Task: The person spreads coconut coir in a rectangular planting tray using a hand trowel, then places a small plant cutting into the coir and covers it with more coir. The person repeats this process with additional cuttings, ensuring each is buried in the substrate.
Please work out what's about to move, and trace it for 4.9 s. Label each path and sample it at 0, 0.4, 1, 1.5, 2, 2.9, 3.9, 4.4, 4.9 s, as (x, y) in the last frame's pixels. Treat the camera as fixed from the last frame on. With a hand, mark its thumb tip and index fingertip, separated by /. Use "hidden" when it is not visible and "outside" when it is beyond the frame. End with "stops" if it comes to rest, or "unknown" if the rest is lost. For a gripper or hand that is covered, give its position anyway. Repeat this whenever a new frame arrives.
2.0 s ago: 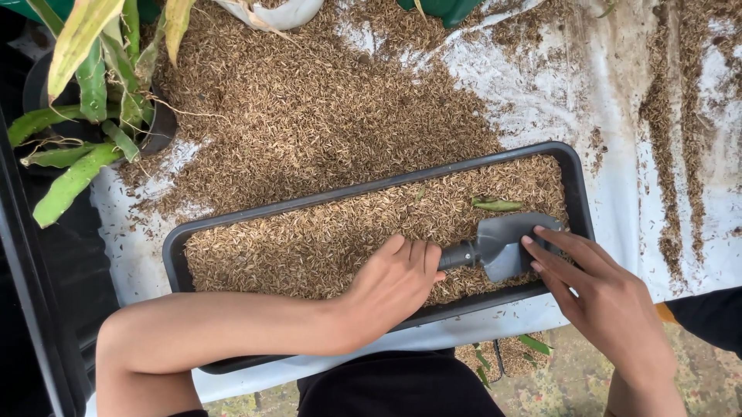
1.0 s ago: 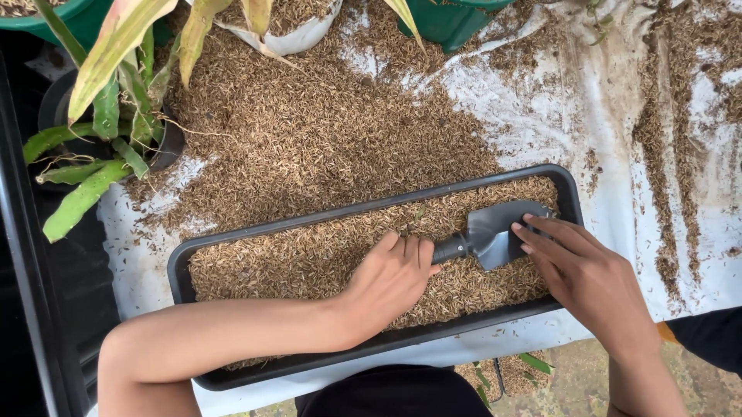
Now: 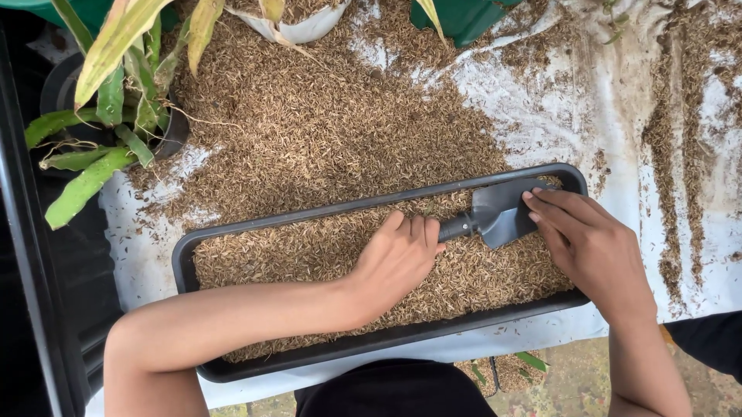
dark gray hand trowel: (486, 218) (487, 234) (491, 251) (496, 271) (494, 282) (454, 289) (427, 249) (412, 232) (413, 275)
left hand: (434, 242)/(419, 225) (439, 257)/(420, 242) (442, 272)/(423, 257) (445, 293)/(426, 275) (447, 300)/(424, 283) (404, 314)/(383, 305) (374, 275)/(359, 265) (359, 255)/(345, 245) (360, 296)/(345, 291)
right hand: (535, 221)/(525, 199) (532, 254)/(522, 226) (535, 276)/(525, 247) (536, 295)/(526, 268) (541, 304)/(528, 277) (495, 321)/(482, 295) (472, 274)/(462, 249) (456, 247)/(452, 226) (454, 297)/(448, 271)

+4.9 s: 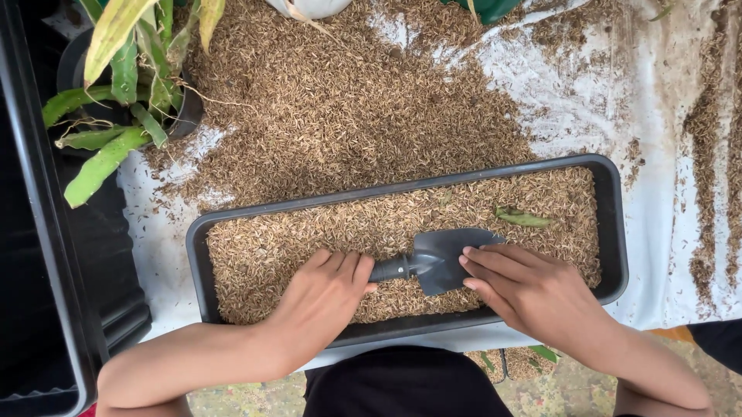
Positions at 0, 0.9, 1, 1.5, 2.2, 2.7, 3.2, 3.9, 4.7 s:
dark gray hand trowel: (427, 263) (417, 262) (409, 239) (404, 227) (490, 153) (522, 30) (462, 64) (487, 109) (495, 224)
left hand: (372, 282)/(357, 275) (357, 287)/(347, 283) (355, 270)/(342, 258) (344, 252)/(337, 246) (424, 229)/(421, 214) (318, 141)/(330, 124) (306, 120)/(321, 93) (303, 120)/(315, 94) (313, 130)/(327, 102)
right hand: (469, 287)/(464, 260) (495, 283)/(476, 259) (482, 261)/(468, 242) (477, 254)/(466, 235) (449, 217)/(426, 180) (540, 75)/(561, 54) (480, 59)/(475, 63) (513, 110)/(495, 100) (517, 241)/(498, 205)

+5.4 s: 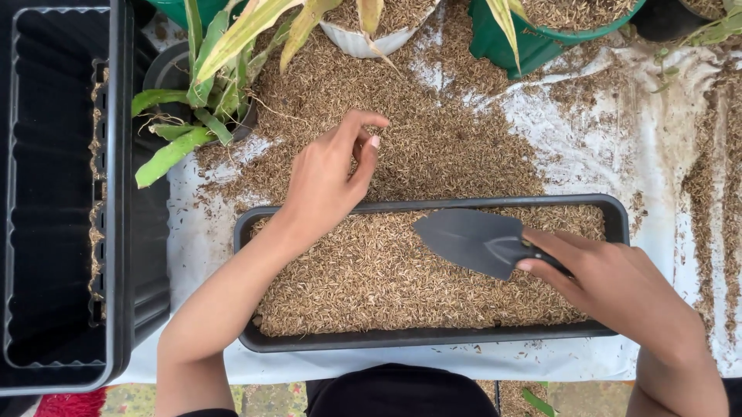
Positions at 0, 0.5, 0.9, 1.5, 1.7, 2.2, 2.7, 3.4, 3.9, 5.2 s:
dark gray hand trowel: (504, 247) (491, 261) (567, 264) (567, 267) (568, 270) (566, 251) (524, 242) (472, 254) (497, 244) (496, 239)
right hand: (527, 272)/(523, 235) (516, 291)/(513, 249) (583, 304)/(597, 261) (588, 304)/(596, 263) (589, 310)/(595, 265) (599, 279)/(589, 245) (554, 260)/(540, 230) (506, 286)/(491, 237) (537, 271)/(521, 234) (547, 257)/(512, 231)

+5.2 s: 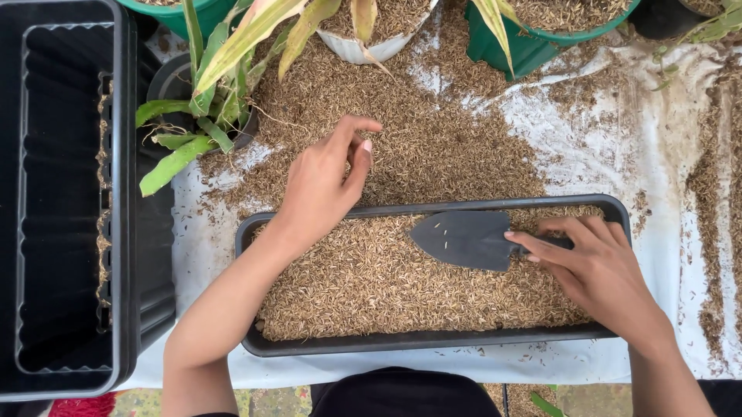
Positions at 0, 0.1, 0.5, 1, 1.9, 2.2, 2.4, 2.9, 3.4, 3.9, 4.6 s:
dark gray hand trowel: (494, 241) (496, 242) (501, 244) (563, 152) (565, 192) (505, 274) (485, 286) (500, 290) (558, 293) (476, 288) (392, 285)
left hand: (361, 153)/(378, 127) (363, 154)/(378, 127) (363, 152)/(376, 127) (363, 150)/(375, 123) (358, 152)/(372, 126) (355, 149)/(370, 129) (355, 147)/(370, 127) (354, 147)/(369, 127) (350, 147)/(368, 127) (347, 143)/(362, 123) (308, 104)/(306, 73)
right hand: (545, 259)/(509, 233) (544, 263)/(513, 234) (559, 261)/(524, 235) (602, 160)/(598, 143) (613, 207)/(599, 174) (571, 287)/(542, 253) (553, 298)/(521, 268) (572, 295)/(536, 269) (635, 302)/(595, 272) (539, 293)/(505, 264) (456, 294)/(425, 270)

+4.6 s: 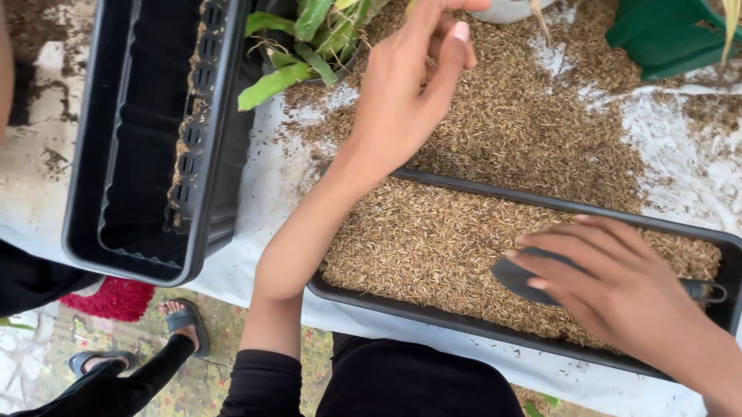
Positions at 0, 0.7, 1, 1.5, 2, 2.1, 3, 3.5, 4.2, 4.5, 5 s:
left hand: (453, 41)/(478, 0) (532, 75)/(551, 48) (576, 78)/(598, 59) (530, 66)/(547, 47) (530, 65)/(547, 45) (529, 65)/(547, 44) (511, 90)/(549, 59) (513, 98)/(549, 70) (513, 101)/(549, 73) (507, 105)/(546, 75) (508, 103)/(543, 69)
right hand: (541, 289)/(515, 255) (396, 276)/(376, 237) (392, 282)/(372, 242) (394, 288)/(384, 247) (389, 296)/(396, 247) (391, 294)/(386, 245) (390, 297)/(399, 249) (391, 301)/(381, 245) (395, 302)/(385, 245) (385, 299)/(385, 252) (423, 252)/(403, 234)

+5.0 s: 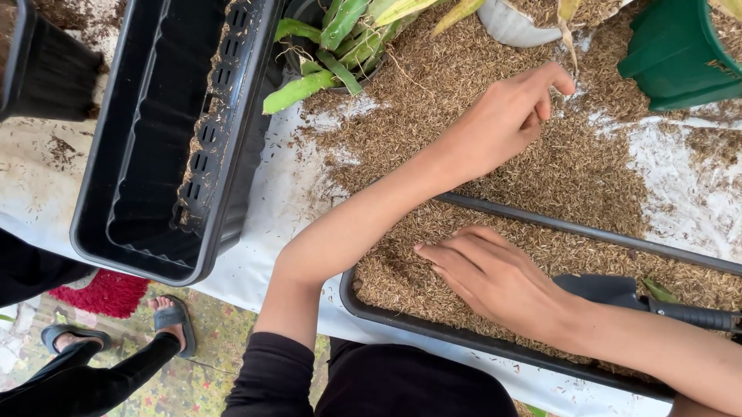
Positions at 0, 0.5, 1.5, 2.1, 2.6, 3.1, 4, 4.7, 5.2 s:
small green cactus cutting: hidden hidden hidden hidden hidden (316, 42) (402, 231) (412, 260) (412, 256)
left hand: (528, 127)/(566, 99) (524, 126)/(564, 97) (526, 129)/(563, 98) (460, 56)/(487, 44) (390, 33)/(388, 8) outside (408, 256)/(402, 227) (420, 276)/(416, 255) (419, 273)/(419, 250)
right hand: (442, 268)/(424, 250) (408, 321)/(403, 262) (401, 329)/(398, 265) (400, 326)/(429, 282) (400, 327)/(395, 263) (400, 324)/(405, 266) (404, 322)/(410, 270) (481, 320)/(472, 320) (471, 303)/(448, 302)

